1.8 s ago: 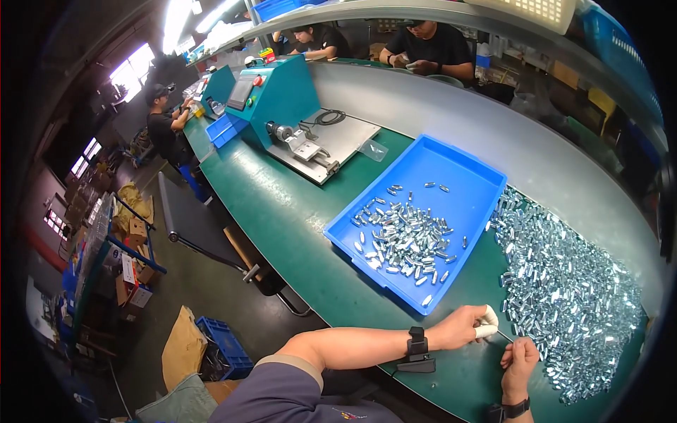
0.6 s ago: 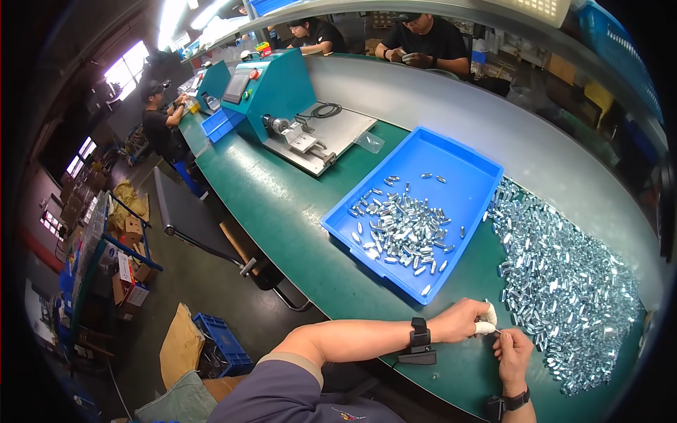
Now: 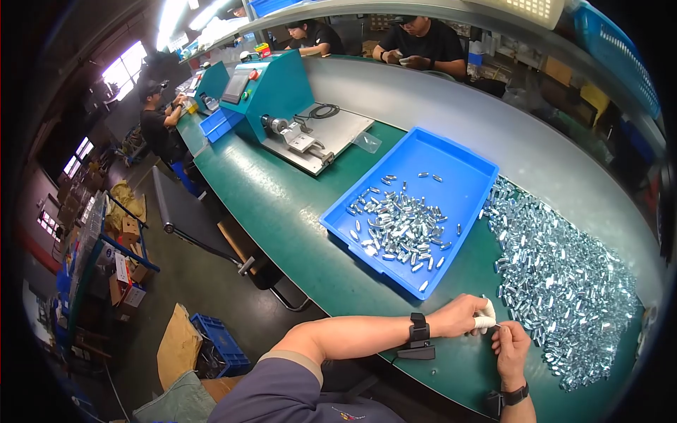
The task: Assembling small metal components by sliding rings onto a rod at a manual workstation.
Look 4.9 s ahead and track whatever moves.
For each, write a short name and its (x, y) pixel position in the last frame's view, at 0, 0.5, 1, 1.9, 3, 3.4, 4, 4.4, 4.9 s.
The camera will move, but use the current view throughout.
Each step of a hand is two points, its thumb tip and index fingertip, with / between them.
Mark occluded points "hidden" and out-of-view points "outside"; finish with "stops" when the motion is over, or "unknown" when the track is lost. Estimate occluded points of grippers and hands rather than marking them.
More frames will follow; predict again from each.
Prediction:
thin metal rod: (497, 326) (496, 326) (497, 326) (497, 325) (500, 324) (499, 322) (497, 320) (494, 317) (506, 296)
left hand: (492, 322)/(486, 323) (492, 322)/(487, 322) (492, 322)/(486, 324) (490, 322)/(491, 321) (492, 318)/(491, 320) (492, 318)/(492, 319) (492, 316)/(492, 316) (489, 311)/(490, 311) (441, 229)/(443, 215)
right hand: (505, 325)/(496, 330) (502, 327)/(493, 333) (502, 325)/(491, 338) (502, 326)/(491, 337) (504, 325)/(499, 329) (502, 325)/(499, 326) (501, 323)/(495, 327) (502, 318)/(494, 326) (522, 305)/(509, 314)

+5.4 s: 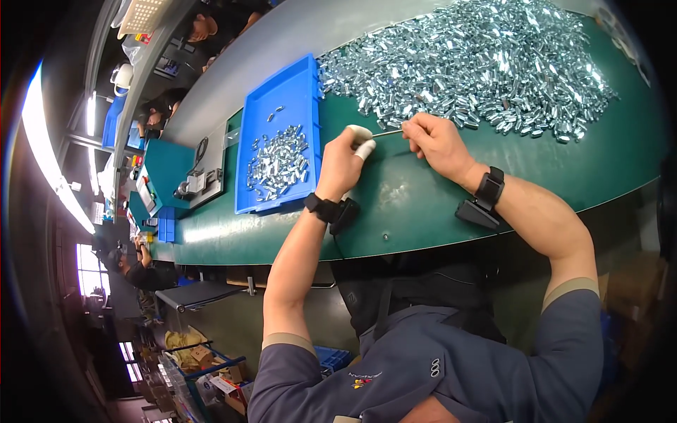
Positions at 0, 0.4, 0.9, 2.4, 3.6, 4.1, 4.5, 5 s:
thin metal rod: (388, 132) (389, 134) (392, 133) (407, 114) (398, 131) (402, 123) (403, 133) (405, 137)
small silver metal sleeve: hidden hidden hidden hidden (380, 129) (381, 126) (388, 134) (396, 137)
left hand: (373, 145)/(370, 134) (364, 132)/(367, 127) (362, 133)/(364, 130) (289, 140)/(286, 138) (379, 127)/(379, 123) (373, 125)/(374, 124) (385, 131)/(384, 128) (394, 136)/(396, 133)
right hand: (406, 124)/(409, 139) (403, 127)/(408, 140) (406, 125)/(409, 138) (414, 107)/(418, 130) (412, 123)/(418, 139) (418, 117)/(421, 133) (414, 126)/(419, 138) (411, 134)/(417, 149)

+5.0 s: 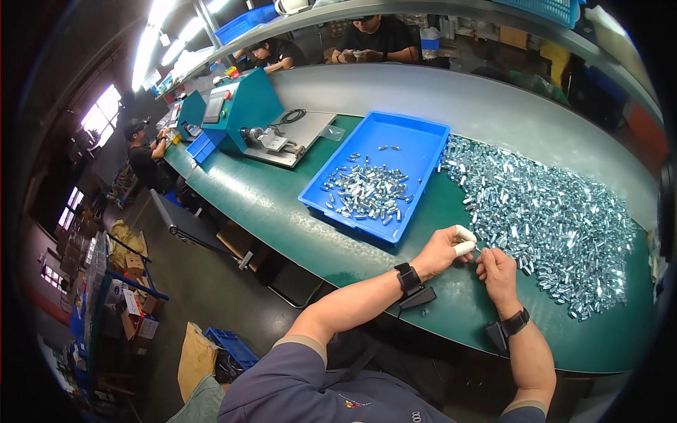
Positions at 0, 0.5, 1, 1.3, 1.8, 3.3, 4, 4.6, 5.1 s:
thin metal rod: (478, 250) (482, 237) (486, 232) (477, 234) (468, 247) (507, 228) (488, 239) (477, 247) (503, 228)
small silver metal sleeve: hidden hidden (464, 223) (451, 227) (454, 241) hidden hidden hidden hidden
small silver metal sleeve: hidden hidden hidden hidden hidden (490, 251) (471, 233) (467, 240) hidden
left hand: (473, 244)/(474, 242) (400, 177)/(398, 165) (462, 230)/(465, 220) (451, 233)/(453, 225) (455, 248)/(457, 239) (486, 261)/(487, 253) (467, 227)/(467, 223) (462, 238)/(461, 231) (433, 208)/(440, 193)
right hand: (485, 250)/(479, 263) (494, 240)/(486, 247) (496, 240)/(489, 248) (489, 243)/(483, 250) (479, 250)/(475, 258) (525, 238)/(507, 245) (502, 240)/(489, 251) (489, 243)/(477, 259) (516, 234)/(500, 245)

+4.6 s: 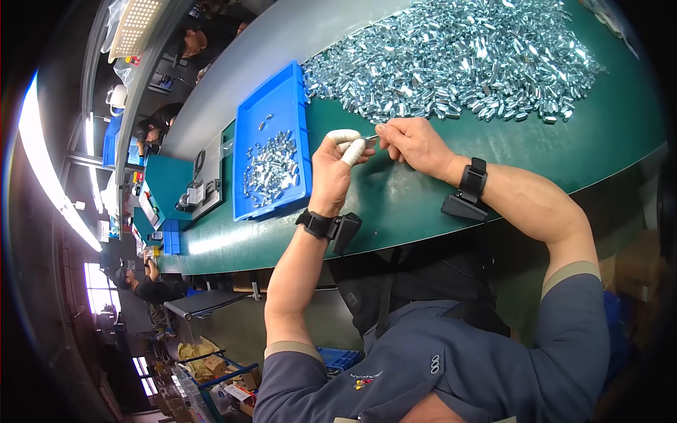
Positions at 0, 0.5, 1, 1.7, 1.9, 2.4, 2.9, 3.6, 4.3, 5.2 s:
thin metal rod: (373, 137) (385, 99) (380, 103) (371, 132) (374, 135) (372, 130) (388, 93) (373, 107) (374, 128) (382, 102)
small silver metal sleeve: hidden hidden (371, 136) (351, 140) (358, 142) (347, 145) hidden hidden hidden hidden
small silver metal sleeve: hidden hidden hidden hidden hidden hidden (392, 124) (376, 139) (355, 138) hidden
left hand: (356, 142)/(353, 136) (313, 140)/(309, 124) (371, 146)/(366, 135) (351, 147)/(347, 139) (357, 148)/(354, 139) (344, 153)/(340, 144) (373, 145)/(374, 123) (370, 147)/(368, 137) (354, 145)/(352, 135) (270, 141)/(264, 129)
right hand: (380, 125)/(387, 147) (403, 93)/(400, 116) (399, 95)/(397, 117) (385, 119)/(392, 138) (384, 121)/(391, 141) (385, 115)/(392, 139) (409, 85)/(402, 108) (392, 104)/(391, 119) (387, 115)/(391, 133) (398, 94)/(396, 118)

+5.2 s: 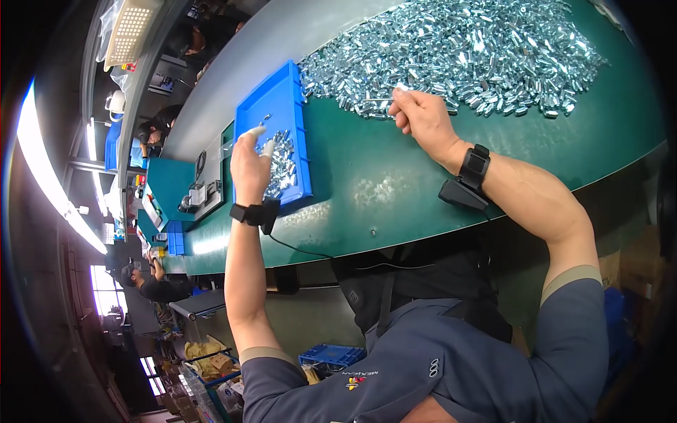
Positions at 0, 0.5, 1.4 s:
thin metal rod: (379, 100) (377, 102) (366, 130)
small silver metal sleeve: hidden (360, 115) (350, 129)
left hand: (269, 141)/(262, 130) (363, 122)/(359, 109) (345, 128)/(347, 123)
right hand: (395, 92)/(394, 116) (397, 93)/(395, 116) (379, 120)/(385, 140)

